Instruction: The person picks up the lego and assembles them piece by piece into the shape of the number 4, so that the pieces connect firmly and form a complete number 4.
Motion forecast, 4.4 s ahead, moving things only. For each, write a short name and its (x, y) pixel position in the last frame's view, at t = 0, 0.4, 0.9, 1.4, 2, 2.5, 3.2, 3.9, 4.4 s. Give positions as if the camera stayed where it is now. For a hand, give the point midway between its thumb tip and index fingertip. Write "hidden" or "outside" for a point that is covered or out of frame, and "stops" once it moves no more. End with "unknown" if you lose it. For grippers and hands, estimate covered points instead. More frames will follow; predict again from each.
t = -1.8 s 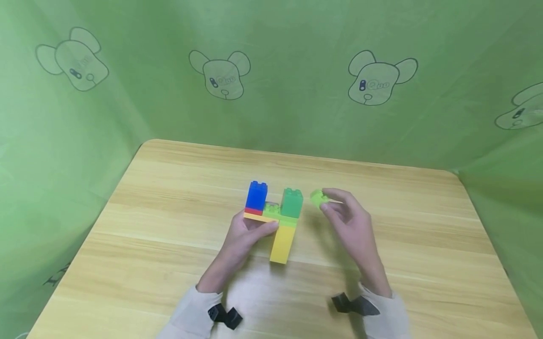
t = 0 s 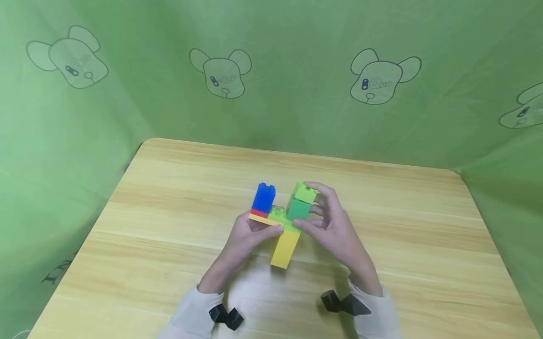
multicolored lego assembly: (283, 224) (284, 224) (283, 223) (284, 225) (288, 223) (289, 223) (297, 217) stops
small lime green lego brick: (305, 193) (306, 196) (306, 196) (306, 198) (308, 193) (308, 193) (323, 188) stops
left hand: (294, 217) (295, 217) (296, 219) (297, 219) (298, 219) (298, 219) (285, 211) (276, 230) (269, 239)
right hand: (313, 201) (310, 205) (310, 205) (310, 205) (315, 198) (316, 200) (329, 196) stops

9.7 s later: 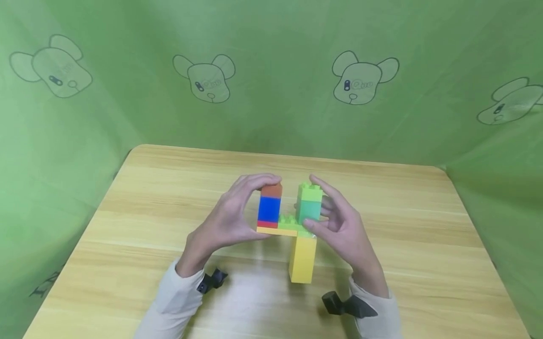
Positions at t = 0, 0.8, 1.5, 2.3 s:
multicolored lego assembly: (294, 230) (292, 218) (291, 215) (283, 227)
small lime green lego brick: (311, 192) (308, 182) (307, 179) (293, 201)
small orange-brown lego brick: (271, 189) (270, 179) (270, 176) (268, 200)
left hand: (290, 208) (288, 196) (287, 192) (282, 209)
right hand: (322, 199) (320, 207) (318, 202) (305, 213)

